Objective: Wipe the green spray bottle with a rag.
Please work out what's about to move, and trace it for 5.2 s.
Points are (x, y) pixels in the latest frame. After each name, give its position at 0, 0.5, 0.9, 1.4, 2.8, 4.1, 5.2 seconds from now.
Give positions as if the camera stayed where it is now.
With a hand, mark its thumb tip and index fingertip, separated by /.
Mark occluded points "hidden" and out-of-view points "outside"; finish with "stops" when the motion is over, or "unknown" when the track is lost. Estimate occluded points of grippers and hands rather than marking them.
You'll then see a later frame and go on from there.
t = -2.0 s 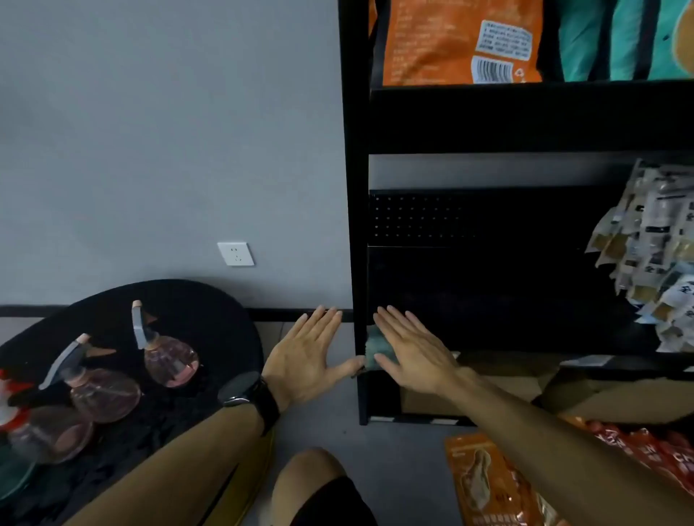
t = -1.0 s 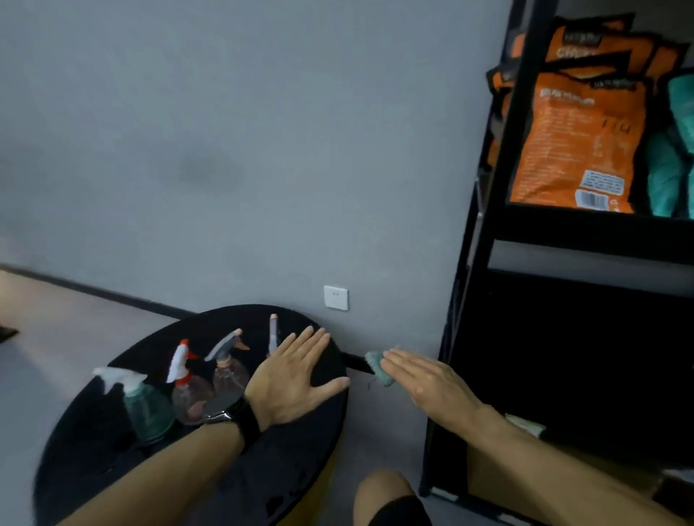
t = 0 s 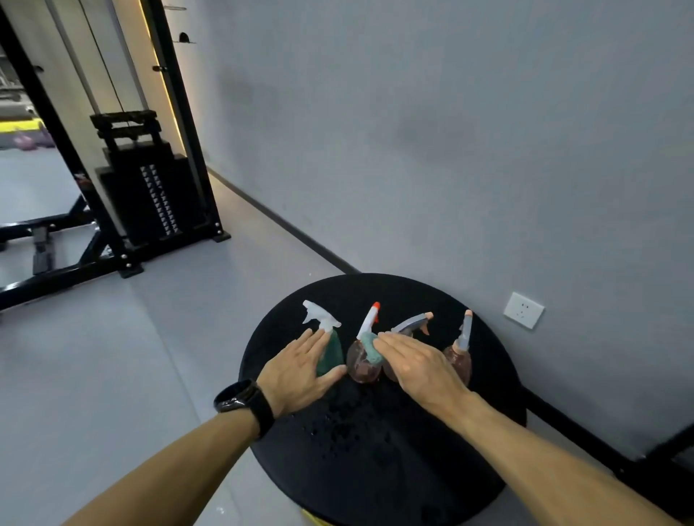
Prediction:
green spray bottle: (330, 347) (330, 347) (330, 352) (326, 355) (329, 369) stops
green rag: (372, 347) (358, 363) (359, 372) (359, 369) (327, 338) (328, 348) (332, 351)
left hand: (347, 362)/(330, 324) (328, 346)/(318, 330) (332, 334)/(331, 331) (328, 337)/(325, 338) (324, 334)/(352, 340) (322, 335)/(351, 344) (332, 333)/(353, 347)
right hand: (398, 369)/(380, 342) (382, 380)/(364, 359) (384, 391)/(365, 367) (383, 388)/(364, 365) (325, 345)/(329, 311) (328, 358)/(335, 328) (331, 359)/(339, 327)

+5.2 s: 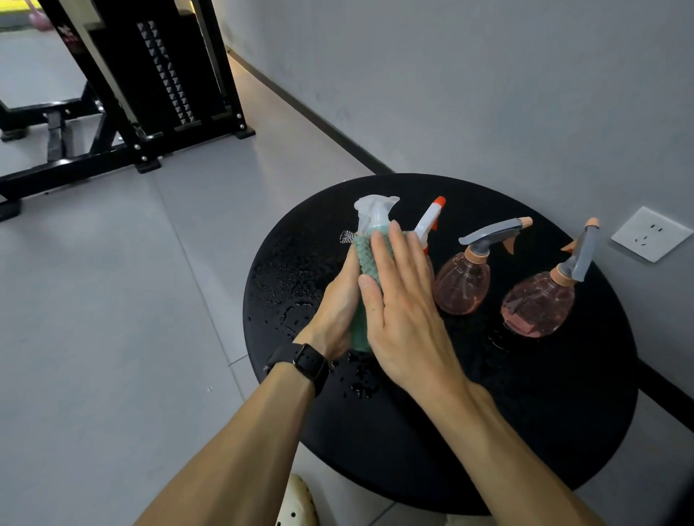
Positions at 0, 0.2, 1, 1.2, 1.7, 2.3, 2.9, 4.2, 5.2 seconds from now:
green spray bottle: (362, 293) (352, 280) (339, 268) (349, 277) (341, 275) (344, 262) (355, 278) (346, 265) (339, 243)
green rag: (368, 256) (356, 251) (345, 271) (355, 256) (344, 244) (339, 277) (356, 240) (340, 250) (331, 262)
left hand: (369, 232)/(398, 259) (348, 233)/(379, 253) (323, 214)/(366, 246) (350, 227)/(380, 253) (342, 228)/(387, 247) (326, 213)/(367, 243) (347, 222)/(390, 244) (347, 231)/(381, 253) (316, 204)/(367, 234)
right hand: (365, 269)/(382, 220) (355, 265)/(364, 216) (341, 289)/(352, 240) (353, 271)/(364, 222) (341, 259)/(350, 211) (338, 300)/(350, 249) (354, 254)/(367, 206) (341, 267)/(349, 219) (334, 282)/(341, 227)

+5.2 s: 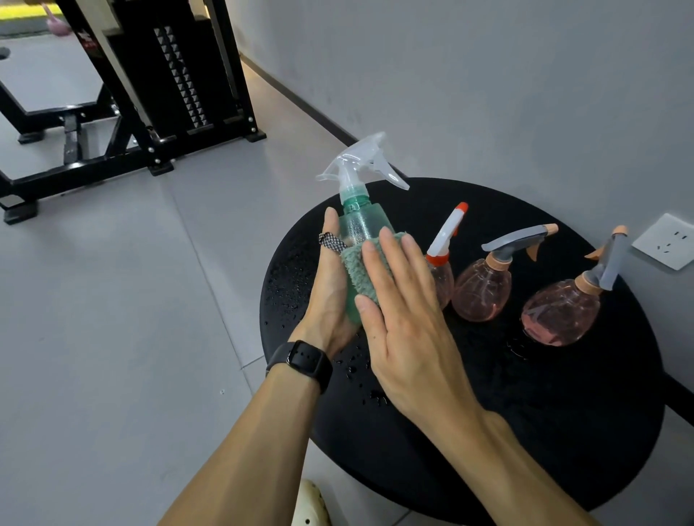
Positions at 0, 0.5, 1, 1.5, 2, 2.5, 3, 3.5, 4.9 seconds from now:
green spray bottle: (364, 249) (371, 258) (354, 252) (365, 249) (364, 255) (364, 258) (365, 253) (374, 263) (374, 263)
green rag: (360, 269) (369, 235) (355, 251) (368, 266) (370, 237) (370, 241) (371, 275) (384, 240) (378, 256)
left hand: (342, 210)/(392, 240) (359, 227)/(401, 230) (333, 222)/(387, 231) (356, 219)/(396, 236) (362, 226)/(395, 227) (360, 230)/(391, 232) (348, 223)/(387, 238) (364, 229)/(404, 241) (352, 230)/(395, 246)
right hand: (363, 289)/(370, 234) (370, 249)/(375, 198) (356, 267)/(364, 215) (368, 286)/(377, 234) (369, 255)/(376, 205) (367, 259)/(376, 207) (372, 294)/(378, 242) (382, 255)/(390, 207) (378, 272)/(383, 222)

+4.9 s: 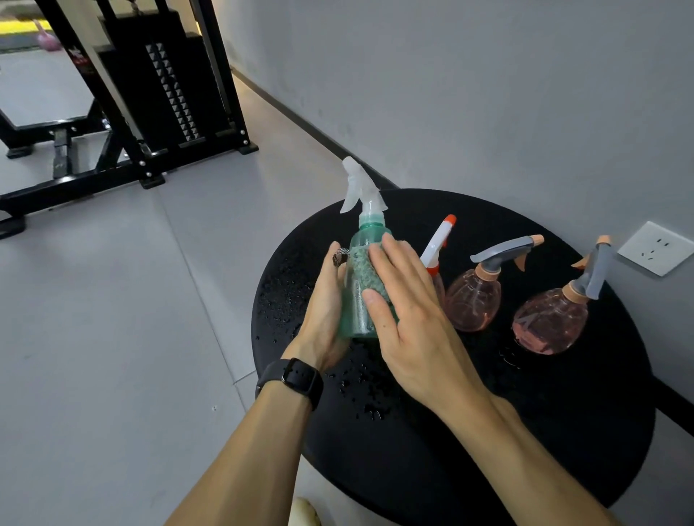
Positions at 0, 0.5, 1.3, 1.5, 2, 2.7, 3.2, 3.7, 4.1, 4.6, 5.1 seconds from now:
green spray bottle: (364, 277) (374, 285) (363, 271) (373, 277) (380, 290) (369, 279) (394, 296) (369, 283) (381, 286) (394, 297) (368, 287)
green rag: (367, 271) (376, 252) (366, 282) (375, 265) (384, 253) (381, 275) (401, 242) (391, 261) (396, 265) (401, 231) (386, 261)
left hand: (342, 244)/(384, 259) (372, 256)/(405, 275) (363, 236)/(400, 255) (371, 245)/(406, 259) (381, 249)/(412, 266) (360, 249)/(393, 260) (390, 253)/(423, 279) (379, 236)/(394, 260) (379, 234)/(411, 267) (392, 234)/(420, 240) (350, 223)/(400, 256)
right hand: (366, 287)/(371, 237) (375, 267)/(381, 218) (367, 301)/(371, 248) (376, 281)/(383, 231) (384, 267)/(388, 220) (379, 293)/(384, 242) (400, 256)/(407, 212) (386, 282)/(395, 231) (392, 284)/(401, 231) (398, 248)/(406, 203) (383, 281)/(389, 231)

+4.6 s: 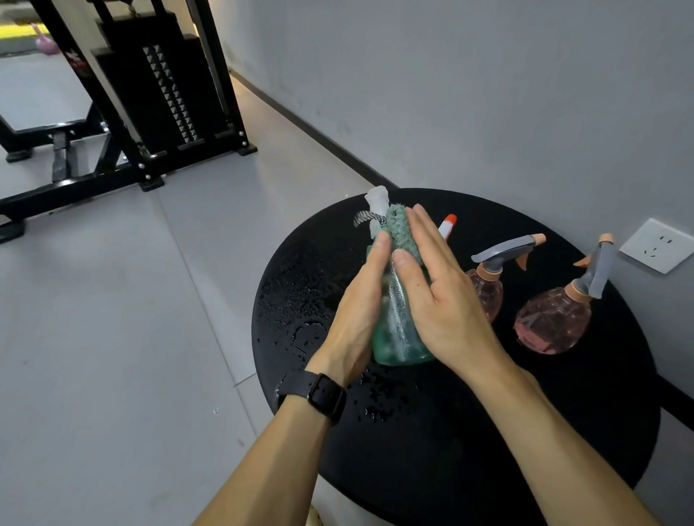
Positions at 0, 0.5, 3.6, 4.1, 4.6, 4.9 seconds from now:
green spray bottle: (395, 298) (368, 289) (350, 267) (355, 277) (377, 290) (380, 301)
green rag: (401, 232) (387, 263) (328, 290) (386, 238) (381, 244) (398, 245)
left hand: (392, 235)/(420, 241) (349, 225)/(401, 257) (325, 251)/(368, 269) (339, 240)/(384, 253) (377, 264)/(393, 266) (408, 296)/(405, 264)
right hand: (398, 250)/(406, 203) (383, 283)/(389, 232) (352, 316)/(334, 272) (388, 263)/(403, 219) (389, 262)/(388, 219) (407, 259)/(401, 217)

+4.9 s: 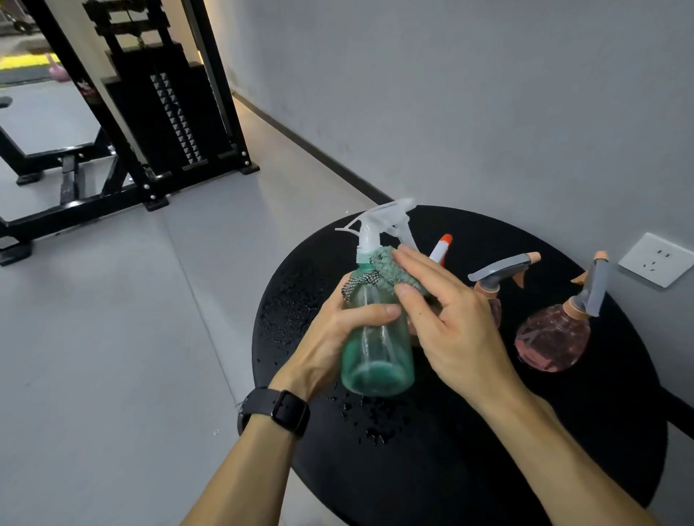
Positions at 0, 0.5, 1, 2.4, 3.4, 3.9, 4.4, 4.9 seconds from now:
green spray bottle: (376, 323) (385, 341) (378, 328) (378, 303) (372, 316) (372, 325) (384, 328) (377, 336)
green rag: (393, 269) (390, 238) (384, 265) (390, 238) (447, 226) (410, 245) (453, 224) (374, 262)
left hand: (403, 318)/(401, 285) (409, 341)/(410, 308) (397, 320)/(386, 277) (409, 316)/(392, 291) (398, 320)/(386, 291) (412, 306)/(388, 297) (390, 284)/(380, 286) (379, 289)/(386, 284)
right hand: (401, 282)/(394, 241) (395, 265)/(398, 225) (404, 283)/(397, 248) (408, 270)/(401, 230) (460, 254)/(460, 218) (425, 269)/(418, 233) (465, 243)/(465, 207) (391, 286)/(385, 252)

